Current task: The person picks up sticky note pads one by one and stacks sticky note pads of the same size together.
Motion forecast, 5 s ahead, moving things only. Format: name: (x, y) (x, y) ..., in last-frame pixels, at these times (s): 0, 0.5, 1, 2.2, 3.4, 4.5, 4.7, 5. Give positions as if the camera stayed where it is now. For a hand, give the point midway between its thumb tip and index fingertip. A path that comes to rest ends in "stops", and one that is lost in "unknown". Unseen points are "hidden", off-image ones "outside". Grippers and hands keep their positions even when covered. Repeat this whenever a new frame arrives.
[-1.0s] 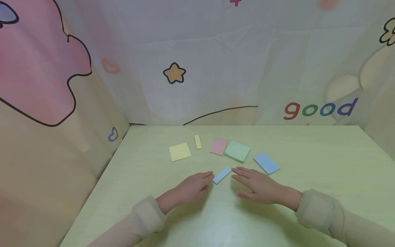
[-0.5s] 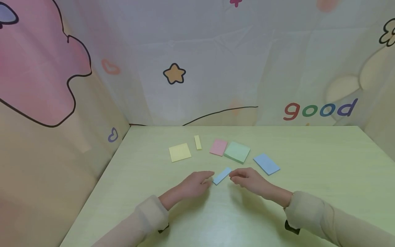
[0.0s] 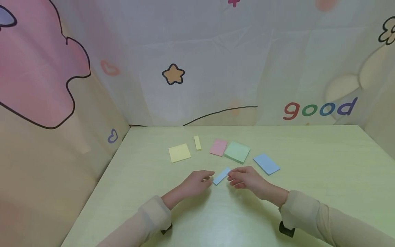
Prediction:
narrow blue sticky note pad: (222, 176) (222, 176) (222, 177) (219, 177) (218, 179) (216, 186) (215, 188) (214, 191)
left hand: (213, 173) (215, 174) (215, 175) (215, 178) (214, 178) (212, 187) (211, 190) (210, 192)
right hand: (228, 171) (229, 171) (228, 171) (225, 173) (221, 178) (219, 185) (218, 187) (217, 190)

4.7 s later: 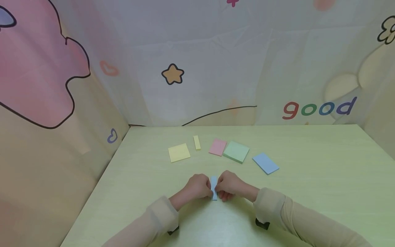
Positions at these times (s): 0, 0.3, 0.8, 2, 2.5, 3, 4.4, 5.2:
left hand: (210, 189) (209, 192) (209, 193) (219, 184) (223, 171) (220, 162) (224, 154) (224, 153)
right hand: (217, 187) (216, 189) (216, 191) (225, 188) (230, 177) (233, 166) (240, 152) (241, 151)

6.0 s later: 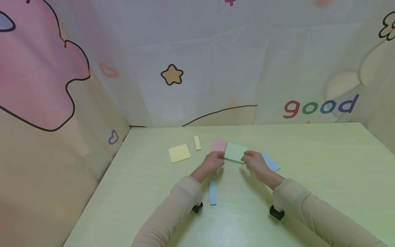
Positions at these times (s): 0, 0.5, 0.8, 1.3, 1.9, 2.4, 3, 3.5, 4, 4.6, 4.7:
green square sticky note pad: (236, 153) (235, 155) (234, 156) (234, 159) (234, 160) (234, 160) (234, 161) (234, 164) (234, 166) (234, 170) (234, 170)
left hand: (223, 158) (223, 158) (222, 159) (222, 160) (221, 160) (221, 156) (222, 157) (222, 161) (222, 164) (222, 167) (222, 168)
right hand: (241, 154) (242, 156) (241, 158) (241, 159) (241, 161) (243, 158) (243, 158) (243, 161) (243, 163) (244, 167) (244, 167)

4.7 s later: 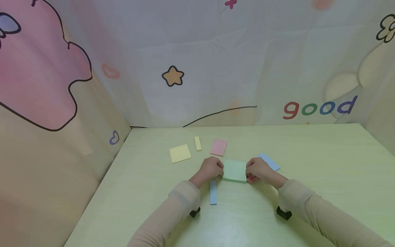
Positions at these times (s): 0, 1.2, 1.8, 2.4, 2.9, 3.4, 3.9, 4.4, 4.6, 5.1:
green square sticky note pad: (235, 171) (235, 172) (236, 176) (235, 180) (236, 183) (237, 185) (240, 186) stops

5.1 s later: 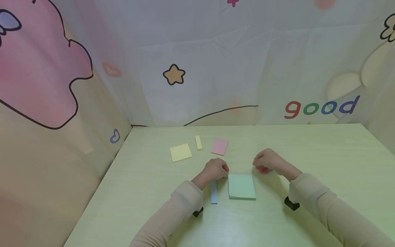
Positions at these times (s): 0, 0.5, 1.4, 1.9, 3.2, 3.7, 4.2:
left hand: (226, 171) (226, 170) (227, 171) (227, 171) (251, 163) (256, 167) (259, 168)
right hand: (251, 162) (255, 156) (260, 155) (260, 156) (263, 154) stops

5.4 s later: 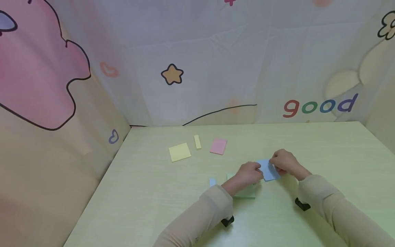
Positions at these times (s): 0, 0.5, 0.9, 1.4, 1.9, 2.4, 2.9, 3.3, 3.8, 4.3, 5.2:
wide blue sticky note pad: (268, 169) (267, 170) (268, 170) (269, 172) (271, 176) (274, 179) (275, 181) (276, 182) (276, 182) (277, 183) (279, 185)
left hand: (258, 169) (255, 177) (258, 178) (260, 179) (261, 180) (263, 183) (265, 184) (265, 186) (261, 184) (264, 187) (264, 188)
right hand: (269, 161) (269, 163) (269, 164) (270, 165) (271, 168) (273, 171) (275, 173) (277, 175) (278, 175) (278, 177) (280, 179)

